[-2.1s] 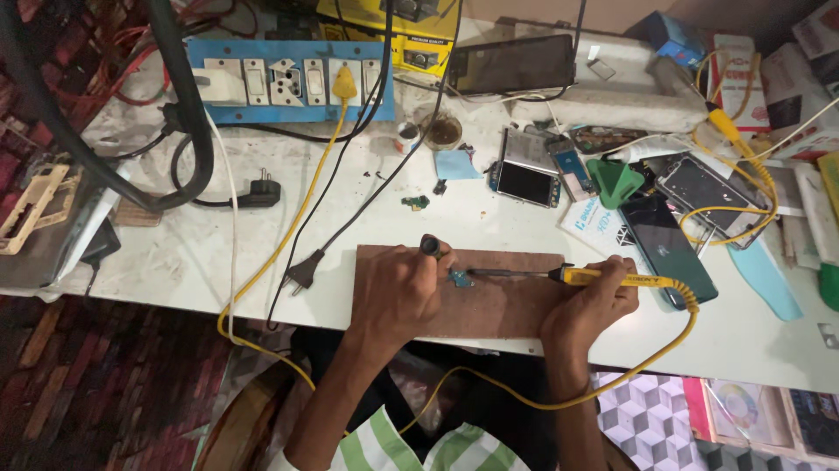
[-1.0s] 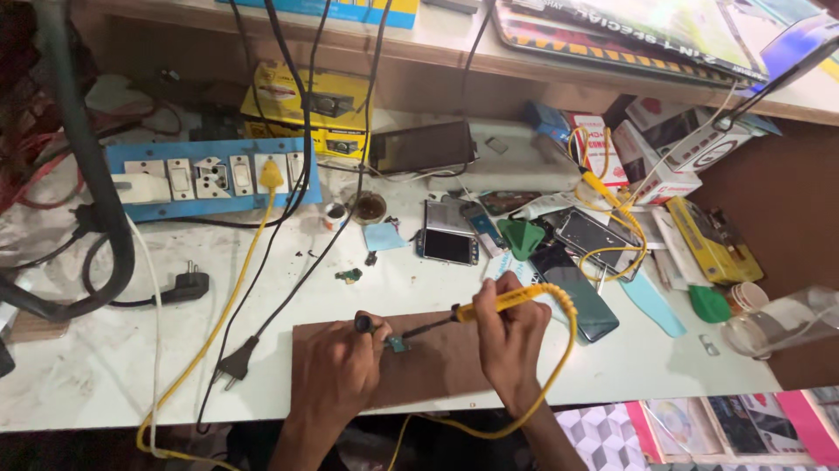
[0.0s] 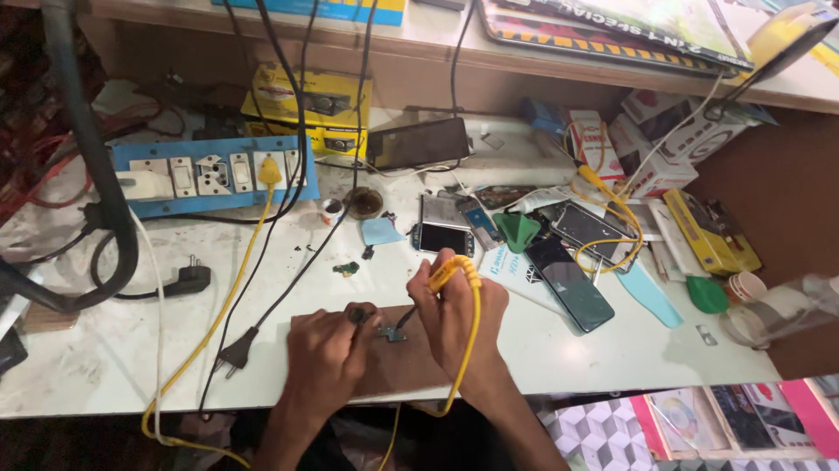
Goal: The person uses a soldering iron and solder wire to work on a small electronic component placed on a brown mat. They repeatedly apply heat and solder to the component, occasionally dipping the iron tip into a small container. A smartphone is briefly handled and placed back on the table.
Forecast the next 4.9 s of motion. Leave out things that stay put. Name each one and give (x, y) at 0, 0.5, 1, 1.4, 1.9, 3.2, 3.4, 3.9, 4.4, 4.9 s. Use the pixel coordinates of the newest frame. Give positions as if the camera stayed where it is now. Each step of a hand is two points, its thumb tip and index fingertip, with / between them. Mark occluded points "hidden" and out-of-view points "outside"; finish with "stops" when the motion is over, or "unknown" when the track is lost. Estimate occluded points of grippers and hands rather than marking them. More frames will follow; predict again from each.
yellow soldering iron: (434, 285) (443, 275) (440, 276) (447, 276) (423, 275) (410, 270) (401, 269) (393, 276) (381, 283) (379, 285)
black and green precision screwdriver: (359, 317) (341, 338) (337, 356) (333, 375) stops
dark teal smartphone: (570, 284) (570, 284) (570, 284) (570, 284) (570, 284) (577, 291) (562, 268) (568, 287) (588, 284) (581, 284)
left hand: (374, 320)/(370, 317) (304, 373)/(362, 327) (400, 314)/(396, 261) (463, 273)/(477, 231) (445, 263)/(452, 225) (422, 256)/(421, 241) (409, 248)/(410, 232) (396, 261)/(396, 253) (395, 263)/(400, 228) (395, 270)/(401, 232)
right hand: (417, 270)/(431, 280) (422, 259)/(435, 267) (419, 266)/(437, 271) (419, 279)/(422, 280) (512, 354)/(537, 351) (578, 298)/(604, 298) (562, 286)/(597, 294) (565, 292)/(566, 284) (646, 290)/(578, 269) (622, 287)/(575, 266)

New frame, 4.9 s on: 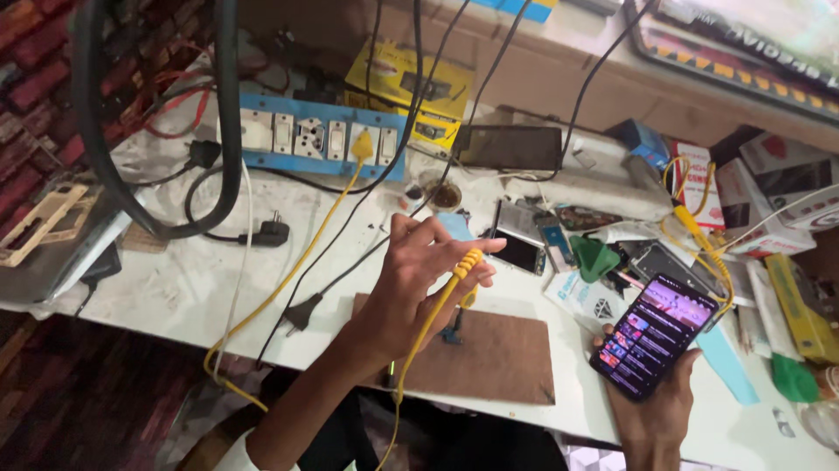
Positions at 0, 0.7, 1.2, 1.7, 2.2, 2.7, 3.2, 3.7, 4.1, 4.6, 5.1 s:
yellow soldering iron: (467, 290) (477, 290) (464, 295) (473, 297) (466, 299) (467, 301) (468, 295) (464, 307) (528, 352) (533, 309) (518, 231)
dark teal smartphone: (653, 336) (649, 341) (655, 340) (649, 316) (658, 313) (652, 310) (644, 299) (633, 301) stops
left hand: (486, 279)/(501, 243) (496, 270)/(508, 247) (485, 276)/(493, 246) (489, 278)/(504, 251) (482, 281)/(493, 257) (481, 285)/(493, 258) (481, 287)/(495, 256) (486, 299)/(497, 265) (593, 454)/(610, 426) (517, 446)/(508, 388) (377, 382)/(403, 349)
right hand: (702, 353)/(649, 316) (690, 352)/(633, 317) (688, 345)/(652, 311) (683, 318)/(651, 296) (690, 323)/(670, 302) (677, 317)/(670, 297) (677, 317)/(660, 303) (677, 287)/(685, 295) (555, 411)/(580, 386) (550, 338)/(556, 319) (528, 231)/(521, 224)

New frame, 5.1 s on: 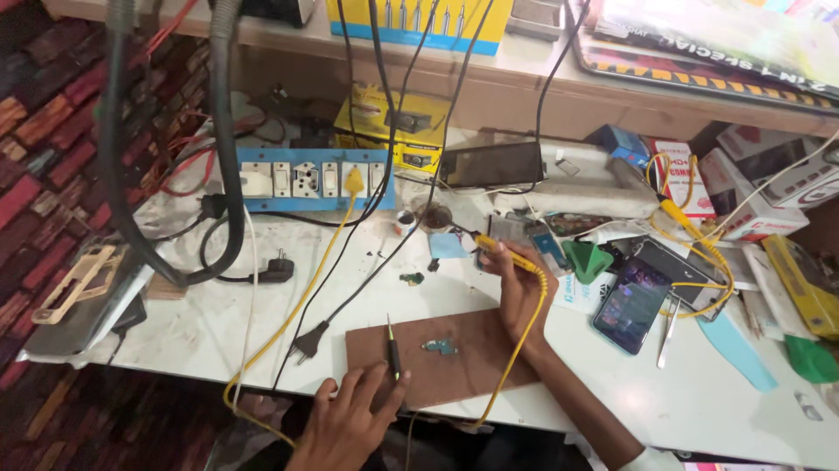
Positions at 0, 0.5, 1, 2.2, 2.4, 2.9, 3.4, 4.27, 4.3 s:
yellow soldering iron: (496, 247) (489, 248) (482, 247) (568, 316) (560, 329) (556, 324) (556, 325) (553, 331) (553, 331)
black and green precision screwdriver: (393, 353) (388, 352) (386, 380) (398, 315) (396, 309) (392, 300) stops
left hand: (382, 407)/(403, 372) (384, 413)/(397, 368) (363, 396)/(390, 375) (428, 301)/(439, 303) stops
right hand: (504, 246)/(498, 240) (495, 253)/(491, 243) (488, 255)/(486, 241) (606, 304)/(578, 314) (598, 311)/(578, 323) (588, 303)/(572, 320) (591, 309)/(575, 313) (587, 310)/(575, 331) (588, 310)/(576, 331)

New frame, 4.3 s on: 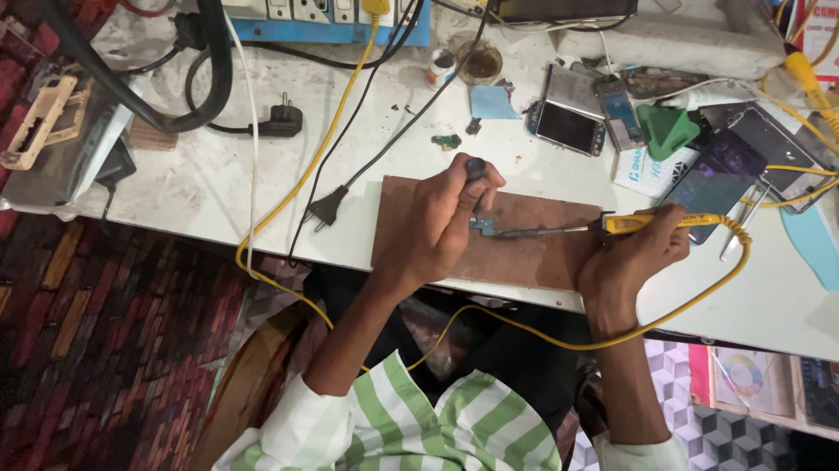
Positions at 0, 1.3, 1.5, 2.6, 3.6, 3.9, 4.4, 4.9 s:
yellow soldering iron: (621, 224) (623, 222) (620, 219) (585, 205) (590, 197) (597, 201) (592, 209) (601, 217)
left hand: (480, 178)/(497, 181) (485, 173)/(496, 185) (485, 174)/(499, 182) (486, 180)/(499, 184) (480, 188)/(490, 194) stops
right hand: (675, 202)/(652, 226) (691, 200)/(667, 218) (696, 191)/(666, 223) (585, 176)/(595, 197) (579, 191)/(592, 191) (584, 196)/(599, 193) (576, 205)/(595, 196) (598, 207)/(615, 202)

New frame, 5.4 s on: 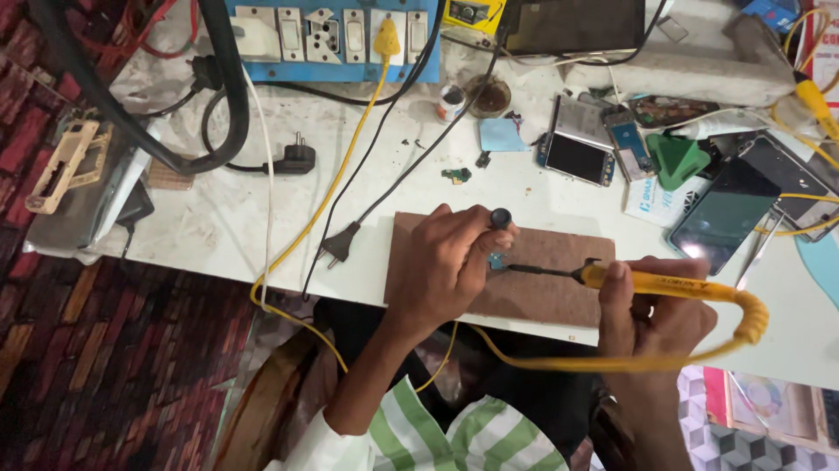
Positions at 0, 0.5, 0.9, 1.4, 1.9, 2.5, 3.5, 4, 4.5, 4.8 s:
yellow soldering iron: (613, 279) (615, 276) (688, 277) (607, 145) (562, 121) (552, 132) (548, 136) (677, 247) (634, 276) (637, 277)
left hand: (506, 231)/(508, 233) (506, 229)/(506, 237) (502, 227)/(506, 230) (493, 227)/(501, 228) (489, 222)/(493, 228) (482, 233)/(499, 226) (485, 239)/(500, 234) (490, 231)/(498, 232) (493, 227)/(499, 229) (495, 220)/(498, 222)
right hand: (615, 264)/(632, 269) (619, 262)/(633, 268) (723, 280)/(718, 284) (616, 151)/(623, 137) (560, 133)/(566, 121) (547, 135)/(554, 129) (544, 145)/(547, 131) (737, 245)/(704, 252) (688, 262)/(662, 274) (690, 268)/(661, 279)

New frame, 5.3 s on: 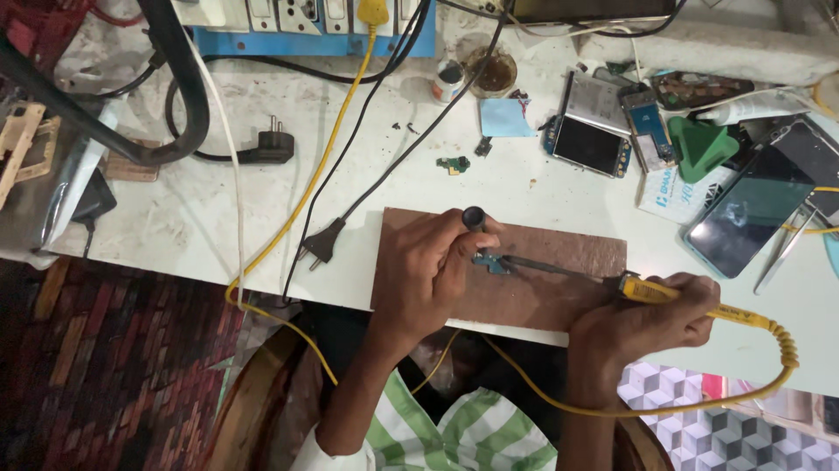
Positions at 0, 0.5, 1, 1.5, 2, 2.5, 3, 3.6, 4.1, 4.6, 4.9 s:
yellow soldering iron: (642, 289) (638, 284) (638, 285) (638, 295) (607, 291) (585, 276) (592, 268) (569, 276) (583, 259) (600, 264) (590, 285)
black and green precision screwdriver: (475, 225) (476, 227) (476, 223) (478, 230) (481, 238) (480, 242) (477, 239) (473, 241) (479, 245) (479, 249) (483, 257)
left hand: (477, 229)/(490, 225) (475, 237)/(487, 232) (482, 235)/(488, 228) (475, 240)/(490, 231) (481, 243)/(495, 236) (484, 246)/(497, 240) (479, 243)/(491, 239) (468, 246)/(490, 238) (487, 254)/(497, 244) (486, 257)/(489, 254) (492, 264)/(497, 260)
right hand: (708, 285)/(670, 299) (704, 279)/(664, 287) (701, 285)/(663, 294) (711, 292)/(669, 302) (647, 271)/(634, 286) (572, 253)/(581, 262) (570, 262)/(590, 251) (554, 264)/(571, 261) (548, 259)/(565, 251) (582, 264)/(590, 254) (576, 272)/(591, 275)

